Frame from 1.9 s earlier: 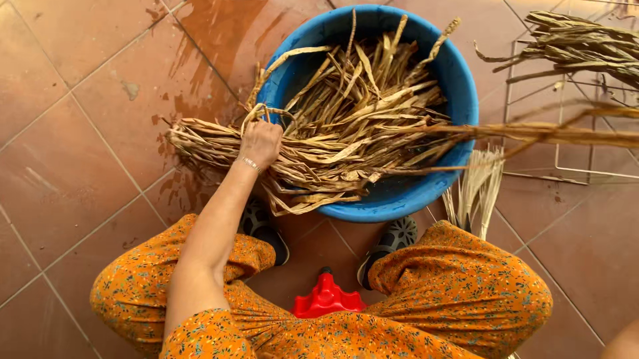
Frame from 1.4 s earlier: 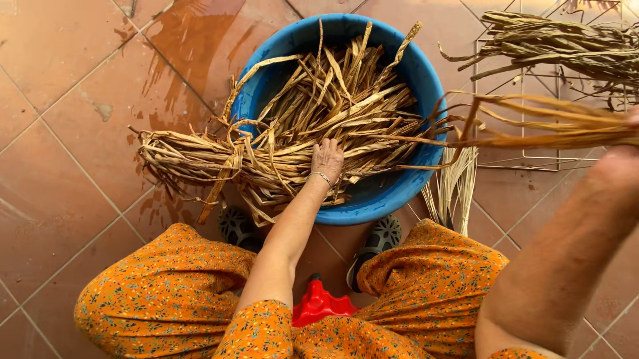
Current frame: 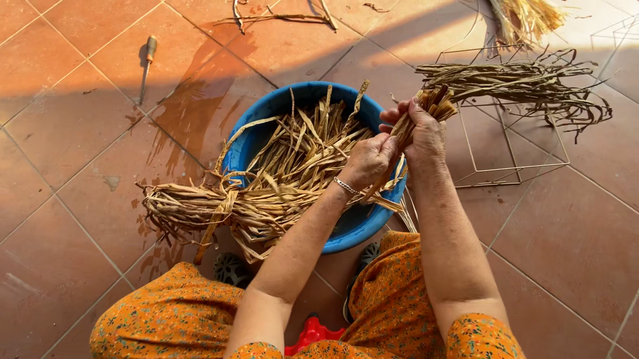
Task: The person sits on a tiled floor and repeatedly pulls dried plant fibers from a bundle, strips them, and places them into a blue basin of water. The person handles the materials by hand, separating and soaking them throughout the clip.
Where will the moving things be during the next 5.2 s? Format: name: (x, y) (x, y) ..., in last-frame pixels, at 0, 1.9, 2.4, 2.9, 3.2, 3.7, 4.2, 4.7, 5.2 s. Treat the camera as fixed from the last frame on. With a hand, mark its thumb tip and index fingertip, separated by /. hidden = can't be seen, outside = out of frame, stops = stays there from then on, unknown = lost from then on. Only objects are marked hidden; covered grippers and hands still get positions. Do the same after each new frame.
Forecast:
large tied bundle of dried fibers: (255, 204) (267, 196) (254, 180) (251, 185) (251, 165) (244, 168) stops
thick handful of dried fiber strips: (404, 130) hidden (385, 131) (345, 199) (343, 163) (323, 149) (314, 143) (243, 125) (197, 112)
left hand: (394, 137)/(395, 146) (286, 199)/(289, 193) (279, 193)/(288, 183) (283, 203)/(292, 195) (290, 184)/(295, 169) (337, 158)/(341, 147) (328, 141)/(332, 137) (183, 63)/(199, 77) (15, 95)/(47, 101)

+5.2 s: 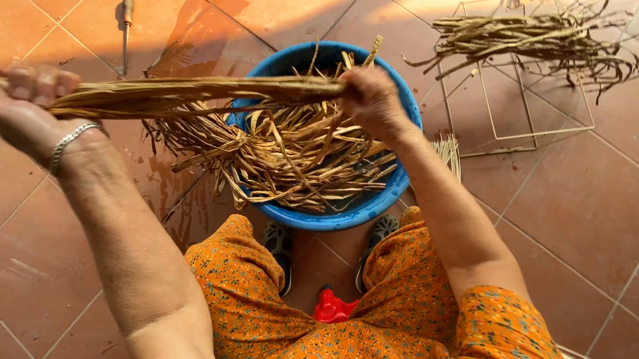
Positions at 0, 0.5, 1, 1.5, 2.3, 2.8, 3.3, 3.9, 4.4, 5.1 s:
thick handful of dried fiber strips: (200, 93) (221, 102) (474, 104) outside (620, 32) (584, 115) stops
bundle of thin pale sticks: (446, 160) (446, 160) (446, 160) (446, 160) (446, 160) (446, 160) (479, 275) (443, 311) (438, 307) (467, 338)
black scissors: (450, 233) (450, 233) (450, 233) (450, 233) (450, 233) (450, 233) (443, 258) (424, 290) (422, 286) (444, 341)
wire box frame: (509, 95) (509, 95) (509, 95) (509, 95) (516, 99) (487, 121) stops
left hand: outside/(21, 84) (16, 104)/(47, 107) (194, 76)/(204, 86) (461, 50)/(463, 57) (428, 64)/(433, 74) (417, 107)/(413, 105) (361, 154)/(362, 152) (329, 154)/(331, 152) (332, 224)/(335, 213) (334, 236)/(337, 222)
right hand: (344, 97)/(344, 90) (379, 89)/(375, 78) (469, 145)/(469, 136) outside (482, 147)/(485, 148) (467, 242)/(488, 223) (410, 257)/(433, 233) (403, 280)/(411, 279) (391, 264)/(427, 256) (446, 322)/(461, 321)

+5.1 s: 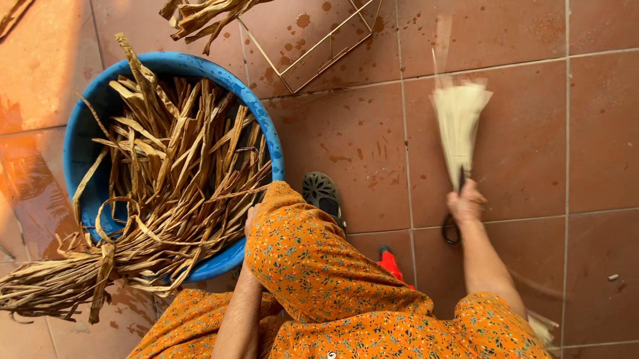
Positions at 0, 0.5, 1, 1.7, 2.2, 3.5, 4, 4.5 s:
bundle of thin pale sticks: (469, 199) (526, 208) (515, 182) stops
black scissors: (455, 214) (506, 241) (470, 281) hidden hidden hidden hidden hidden
thin bunch of dried fiber strips: hidden hidden hidden (192, 129) (246, 87) (336, 78) (340, 85) (263, 111)
left hand: (288, 219)/(282, 206) (280, 211)/(268, 192) (272, 181)/(265, 169) (196, 128)/(202, 121) (245, 104)/(246, 110) (261, 169)/(258, 176) (225, 209)/(224, 218) (244, 166)/(237, 157)
right hand: (453, 193)/(466, 181) (503, 211)/(561, 209) (446, 79)/(444, 68) (188, 113)/(183, 123) (252, 5)/(245, 16) outside outside (242, 21)/(230, 22)

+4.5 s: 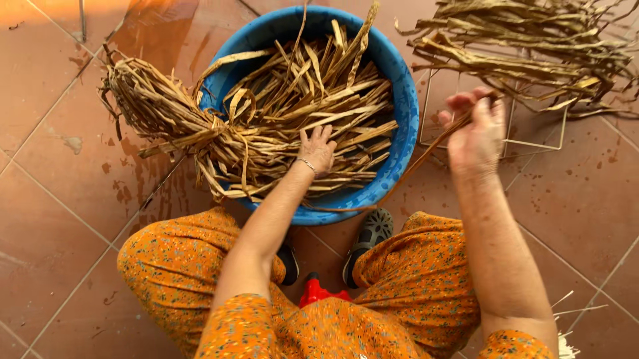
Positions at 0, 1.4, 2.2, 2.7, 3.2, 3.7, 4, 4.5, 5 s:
thin bunch of dried fiber strips: (424, 155) (434, 146) (420, 123) (434, 109) (461, 143) (468, 171) (494, 134) (372, 157) (373, 163)
left hand: (329, 159)/(329, 147) (225, 137)/(227, 111) (397, 109)/(396, 92) (431, 112)/(424, 117) (432, 165)/(425, 172) (364, 204)/(361, 206) (305, 171)/(306, 168) (305, 189)/(308, 173) (313, 162)/(315, 160)
right hand: (485, 100)/(480, 93) (490, 76)/(480, 78) (437, 78)/(426, 72) (469, 71)/(453, 73) (535, 84)/(526, 82) (598, 139)/(597, 135) (624, 112)/(607, 102) (391, 117)/(393, 114) (374, 139)/(377, 132)

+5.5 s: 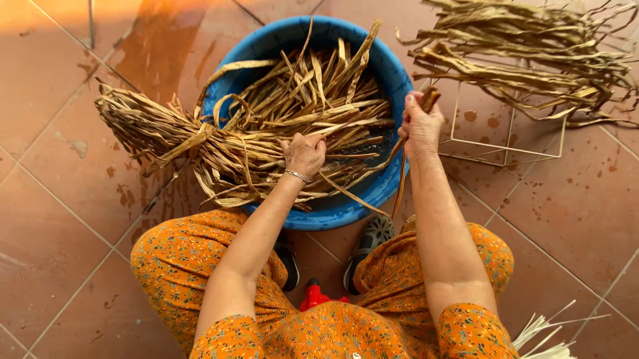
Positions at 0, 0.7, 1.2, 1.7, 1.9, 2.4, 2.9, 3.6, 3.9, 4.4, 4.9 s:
thin bunch of dried fiber strips: (404, 145) (368, 125) (396, 122) (434, 137) (460, 147) (471, 153) (482, 166) (453, 134) (444, 138) (424, 131) (414, 126)
left hand: (323, 142)/(325, 140) (355, 101)/(363, 98) (390, 110)/(385, 115) (400, 160)/(395, 164) (385, 175)/(380, 178) (366, 187)/(363, 186) (326, 190)/(323, 193) (329, 145)/(334, 131) (345, 134)/(345, 116) (366, 157)/(366, 139) (400, 114)/(401, 113)
right hand: (409, 95)/(411, 97) (364, 92)/(351, 90) (413, 77)/(401, 79) (513, 86)/(503, 83) (550, 101)/(547, 95) (580, 111)/(581, 105) (612, 149)/(616, 140) (495, 82)/(482, 86) (453, 91)/(442, 98) (447, 80)/(436, 72) (414, 95)/(401, 95)

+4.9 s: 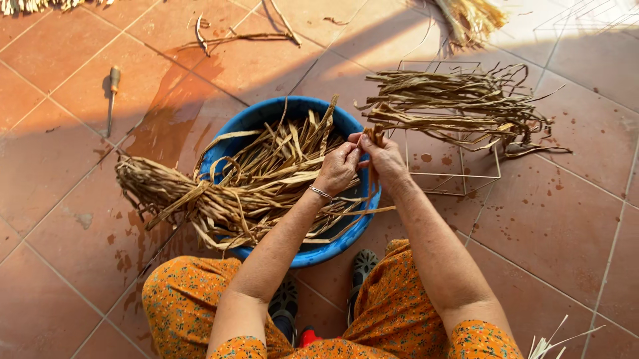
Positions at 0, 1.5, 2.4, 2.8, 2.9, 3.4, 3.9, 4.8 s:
thin bunch of dried fiber strips: (371, 160) (429, 183) (399, 174) (390, 173) (377, 171) (363, 162) (388, 153) (389, 163)
left hand: (359, 151)/(360, 151) (317, 227)/(314, 228) (325, 200)/(326, 186) (335, 175)/(338, 170) (340, 167)/(340, 159) (361, 140)/(363, 137) (391, 139)/(384, 142) (365, 175)/(361, 181)
right hand: (366, 135)/(356, 137) (520, 147)/(512, 145) (404, 129)/(395, 133) (375, 138)/(379, 136) (363, 141)/(365, 137) (369, 126)/(352, 130) (402, 117)/(387, 124) (430, 119)/(420, 125)

